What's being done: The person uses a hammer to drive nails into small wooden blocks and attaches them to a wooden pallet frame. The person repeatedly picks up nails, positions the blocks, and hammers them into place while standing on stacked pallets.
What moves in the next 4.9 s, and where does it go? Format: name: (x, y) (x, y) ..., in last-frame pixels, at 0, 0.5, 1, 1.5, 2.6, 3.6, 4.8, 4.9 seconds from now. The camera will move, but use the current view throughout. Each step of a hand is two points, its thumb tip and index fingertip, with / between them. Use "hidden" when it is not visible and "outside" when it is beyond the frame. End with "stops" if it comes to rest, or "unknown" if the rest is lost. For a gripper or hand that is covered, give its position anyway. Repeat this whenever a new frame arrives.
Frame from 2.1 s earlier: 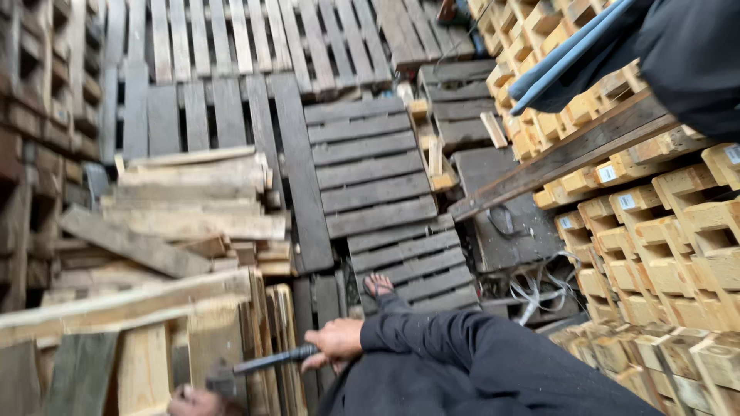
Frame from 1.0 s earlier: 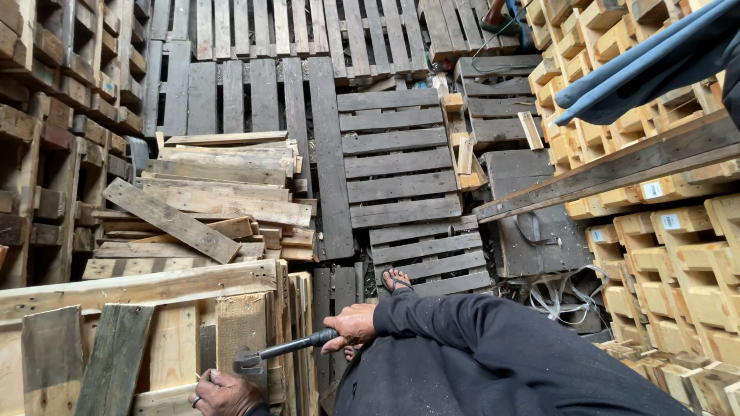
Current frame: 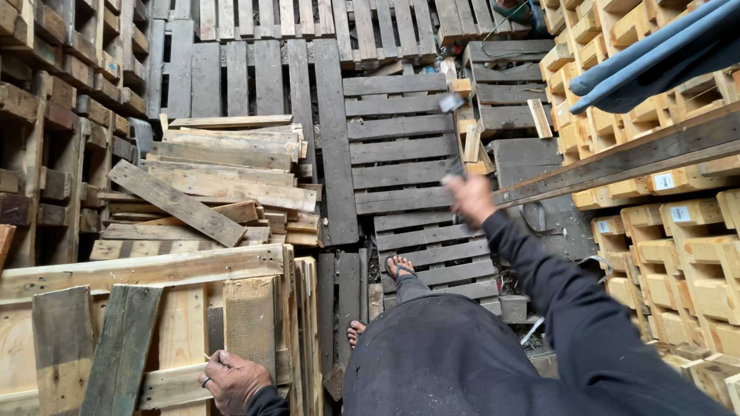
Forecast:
claw hammer with black grip: (454, 141) (586, 61) (510, 124) hidden (421, 280) (423, 282) (445, 293) (447, 294)
left hand: (223, 355)/(220, 357) (222, 354)/(219, 358) (217, 339)/(216, 343) unknown
right hand: (447, 184)/(453, 186) (567, 88)/(574, 89) (498, 151)/(502, 157) (430, 299)/(440, 286) (428, 296)/(438, 284) (429, 295)/(441, 283) (443, 311)/(458, 309) (444, 305)/(460, 303)

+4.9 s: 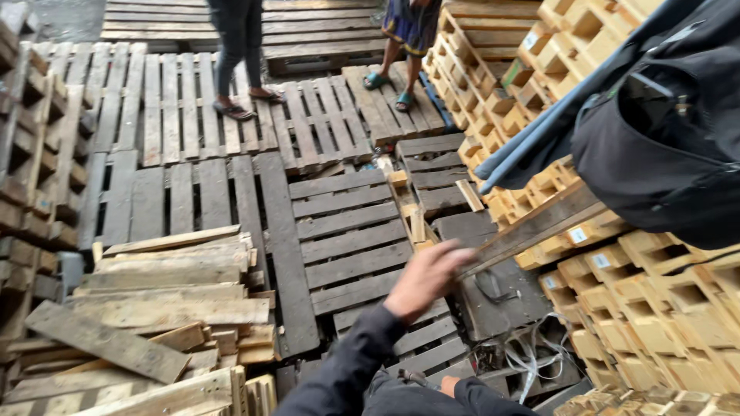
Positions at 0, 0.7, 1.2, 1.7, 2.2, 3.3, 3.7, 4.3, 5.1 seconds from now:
claw hammer with black grip: (419, 379) (329, 401) outside outside outside outside outside outside hidden
left hand: (463, 266)/(473, 264) outside outside outside outside outside outside outside outside
right hand: (418, 391)/(433, 386) (371, 356)/(381, 350) outside/(281, 409) outside outside outside outside outside outside

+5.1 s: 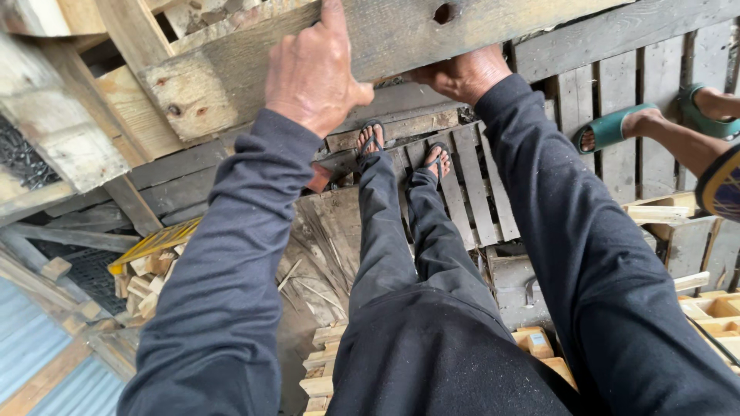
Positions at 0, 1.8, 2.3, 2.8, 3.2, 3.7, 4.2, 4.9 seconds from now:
claw hammer with black grip: hidden outside (513, 23) (450, 130) (456, 130) (459, 140) (489, 172) (473, 134)
weathered plank with knot hole: (399, 29) (393, 15) (413, 15) (412, 19) (423, 16) (423, 16) (423, 16) (405, 19)
handful of nails: hidden (333, 4) outside (348, 5) (389, 19) (404, 37) (425, 32) hidden
left hand: (372, 82)/outside outside outside outside/(373, 8) (424, 25)/(422, 8) (432, 44)/(430, 33) (443, 41)/(438, 35) outside
right hand: (402, 76)/(407, 32) outside (488, 136)/(499, 131) (438, 184)/(439, 199) (438, 193)/(435, 204) (441, 190)/(442, 200) (437, 225)/(443, 222) (467, 218)/(468, 208)

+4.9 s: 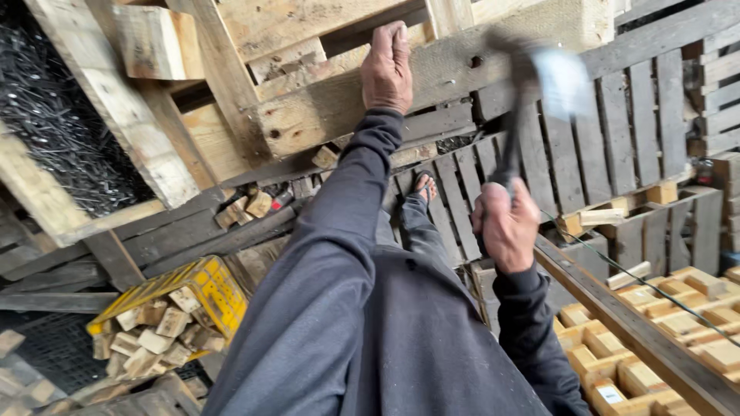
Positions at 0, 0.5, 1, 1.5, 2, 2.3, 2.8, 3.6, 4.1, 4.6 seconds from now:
claw hammer with black grip: (515, 127) (572, 101) (505, 111) (482, 129) (476, 123) (468, 125) (477, 121) (470, 112) stops
weathered plank with knot hole: (434, 72) (438, 70) (436, 70) (435, 69) (430, 66) (430, 66) (430, 66) (430, 66) (415, 70) (417, 68)
handful of nails: hidden hidden hidden hidden (369, 119) (393, 121) (368, 81) (383, 62) (343, 45) (345, 43)
left hand: (403, 36)/(401, 29) (401, 31)/(395, 23) (403, 31)/(399, 28) (403, 18)/(398, 6) (353, 92)/(362, 75) (372, 101)/(383, 97) (391, 67)/(385, 67) (420, 62)/(417, 57) (348, 29)/(341, 30) (348, 37)/(336, 30)
right hand: (502, 188)/(495, 187) (549, 181)/(534, 176) (496, 171)/(494, 183) (476, 170)/(477, 184) (481, 169)/(481, 177) (474, 162)/(478, 167) (478, 161)/(481, 169) (477, 162)/(484, 162) (482, 150)/(487, 156) (483, 149)/(484, 158)

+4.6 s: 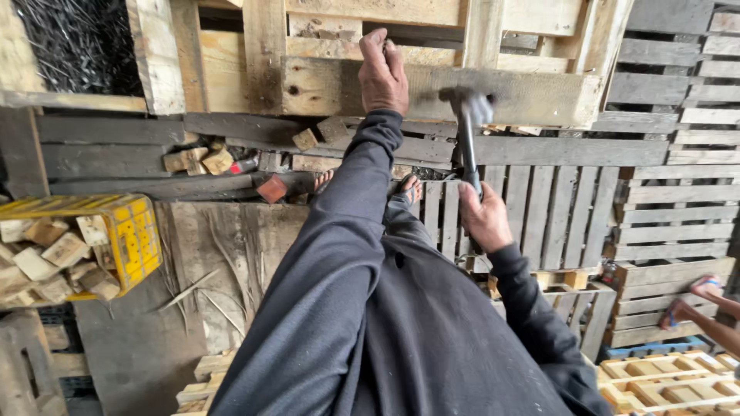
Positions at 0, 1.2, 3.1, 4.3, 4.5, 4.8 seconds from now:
claw hammer with black grip: (467, 148) (432, 25) hidden (438, 44) (438, 44) (410, 14)
weathered plank with knot hole: (439, 92) (436, 85) (413, 96) (438, 96) stops
handful of nails: (386, 46) (264, 93) hidden (268, 140) (278, 129) (301, 123)
left hand: (391, 42)/(384, 31) (279, 71)/(276, 76) (286, 90)/(280, 88) (261, 118)/(273, 108) (265, 110)/(275, 103) (287, 97)/(301, 97)
right hand: (470, 181)/(467, 190) (458, 65)/(479, 56) (340, 120)/(341, 99) (349, 133)/(351, 114) (350, 183)/(350, 145) (450, 65)/(454, 46)

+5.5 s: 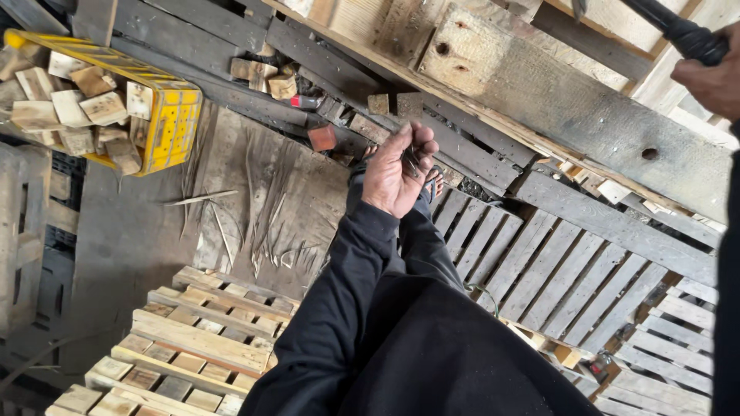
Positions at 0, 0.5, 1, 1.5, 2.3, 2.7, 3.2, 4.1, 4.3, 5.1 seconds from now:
claw hammer with black grip: (653, 14) (519, 156) (489, 166) (483, 167) (524, 166) (511, 173) (476, 177) (522, 101) (523, 76) (729, 334)
handful of nails: (413, 159) (430, 148) (422, 111) (462, 60) (467, 79) (458, 59) (408, 58) (415, 45) (417, 48) (414, 52)
left hand: (405, 129)/(415, 130) (427, 116)/(439, 123) (421, 84)/(431, 101) (490, 65)/(490, 59) (482, 84)/(482, 74) (469, 57)/(475, 45) (436, 68)/(423, 62) (439, 54)/(427, 54) stops
right hand: (662, 71)/(689, 62) (493, 218)/(490, 212) (471, 207)/(455, 215) (459, 209)/(443, 218) (476, 212)/(466, 215) (476, 224)/(458, 229) (455, 220)/(439, 232) (517, 147)/(497, 170) (541, 108)/(520, 143) (553, 246)/(554, 210)

